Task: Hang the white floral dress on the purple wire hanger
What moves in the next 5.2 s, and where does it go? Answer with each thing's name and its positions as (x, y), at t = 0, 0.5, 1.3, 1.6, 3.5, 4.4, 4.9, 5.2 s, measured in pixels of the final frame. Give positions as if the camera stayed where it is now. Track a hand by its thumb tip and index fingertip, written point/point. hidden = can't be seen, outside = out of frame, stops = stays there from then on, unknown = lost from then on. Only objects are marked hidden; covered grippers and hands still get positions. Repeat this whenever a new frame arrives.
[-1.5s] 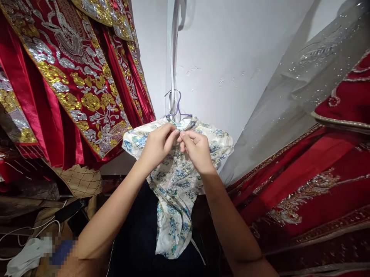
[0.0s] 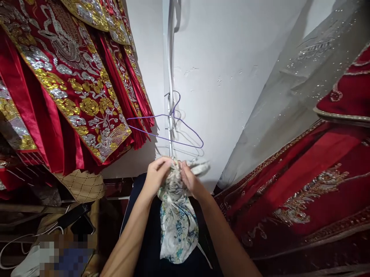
white floral dress: (177, 209) (180, 190) (177, 188) (173, 187) (178, 174) (168, 224) (162, 171) (163, 169)
purple wire hanger: (169, 125) (169, 125) (169, 125) (181, 126) (172, 120) (159, 175) (161, 113) (156, 109)
left hand: (169, 161)/(172, 164) (169, 184)/(160, 192) (146, 161)/(138, 163) (140, 148)/(136, 149) (140, 131)/(140, 133) (181, 165)/(179, 167) unknown
right hand: (182, 162)/(172, 167) (190, 140)/(189, 136) (199, 144)/(206, 149) (195, 147)/(203, 154) unknown

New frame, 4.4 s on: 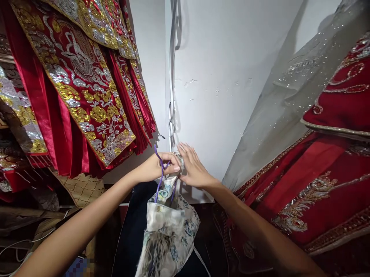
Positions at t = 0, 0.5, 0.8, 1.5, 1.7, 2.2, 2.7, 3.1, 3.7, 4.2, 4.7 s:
white floral dress: (168, 227) (162, 175) (164, 174) (166, 182) (164, 179) (170, 179) (168, 179) (171, 182) (179, 181) (172, 207) (175, 195)
purple wire hanger: (162, 175) (164, 121) (159, 118) (166, 131) stops
right hand: (178, 173)/(177, 148) (186, 136)/(185, 122) (185, 132)/(183, 116) (176, 170)/(175, 166) (173, 179)/(173, 187) (169, 191)/(172, 203) (174, 128)/(172, 135) (169, 140)/(168, 148) (170, 184)/(174, 197) (176, 164)/(166, 168) (185, 148)/(182, 148)

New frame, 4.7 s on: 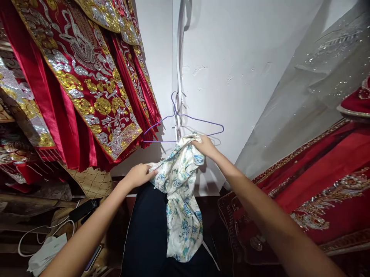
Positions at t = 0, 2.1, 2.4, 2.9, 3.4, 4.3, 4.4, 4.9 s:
white floral dress: (183, 189) (187, 173) (189, 167) (145, 213) (180, 169) (177, 173) (177, 178) (183, 173)
purple wire hanger: (179, 123) (177, 117) (165, 109) (158, 147) (191, 111) (186, 121) stops
left hand: (158, 172)/(150, 178) (150, 129)/(150, 128) (155, 123)/(153, 119) (178, 131)/(182, 132) (166, 159)/(166, 153) (170, 185)/(161, 174) (168, 185)/(150, 173) (184, 188)/(186, 190)
right hand: (193, 142)/(190, 141) (234, 125)/(221, 125) (232, 103)/(206, 111) (178, 169)/(182, 141) (203, 136)/(208, 111) (187, 176)/(187, 186) (183, 179)/(184, 189) (189, 127)/(188, 135)

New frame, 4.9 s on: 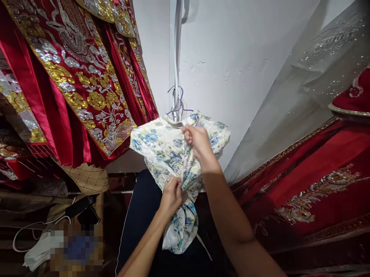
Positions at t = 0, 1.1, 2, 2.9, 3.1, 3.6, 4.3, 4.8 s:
white floral dress: (178, 169) (183, 170) (186, 187) (180, 185) (181, 179) (187, 170) (196, 161) (144, 210)
purple wire hanger: (180, 112) (180, 112) (180, 112) (192, 118) (189, 117) (183, 112) (198, 95) (147, 151)
left hand: (179, 184)/(182, 186) (155, 152)/(155, 157) (173, 177)/(165, 182) (155, 131)/(157, 129) (152, 126)/(156, 122) (149, 121)/(145, 124) (165, 108)/(165, 109) (180, 128)/(184, 138)
right hand: (185, 124)/(183, 131) (181, 169)/(178, 179) (199, 140)/(200, 138) (205, 146)/(201, 144) (210, 143)/(214, 123) unknown

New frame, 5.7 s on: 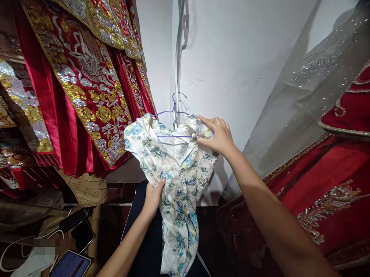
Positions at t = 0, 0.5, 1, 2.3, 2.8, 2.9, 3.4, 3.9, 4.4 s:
white floral dress: (176, 177) (171, 185) (169, 188) (177, 184) (180, 182) (184, 184) (176, 218) (176, 197) (176, 195)
purple wire hanger: (174, 119) (172, 133) (172, 133) (172, 133) (172, 133) (172, 133) (172, 133) (172, 133) (177, 132)
left hand: (164, 179)/(158, 173) (166, 194)/(163, 186) (162, 196)/(154, 187) (176, 138)/(176, 140) (139, 162)/(142, 162) (153, 169)/(154, 170) (173, 169)/(182, 167) (145, 175)/(140, 179) (142, 152)/(147, 146)
right hand: (198, 138)/(197, 118) (183, 183)/(181, 192) (178, 191)/(183, 203) (178, 141)/(175, 148) (173, 187)/(172, 198) (176, 192)/(175, 204) (171, 189)/(165, 180) (194, 150)/(189, 149) (198, 157)/(194, 157)

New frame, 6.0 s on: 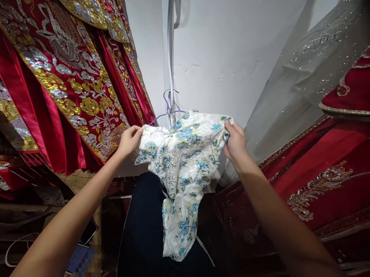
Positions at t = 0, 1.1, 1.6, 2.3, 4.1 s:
white floral dress: (182, 171) (169, 176) (171, 179) (172, 178) (187, 180)
purple wire hanger: (171, 117) (180, 121) (171, 123) stops
right hand: (230, 115)/(220, 112) (201, 145)/(207, 119) (191, 153)/(190, 131) (174, 189)/(171, 194) (177, 180)/(178, 190)

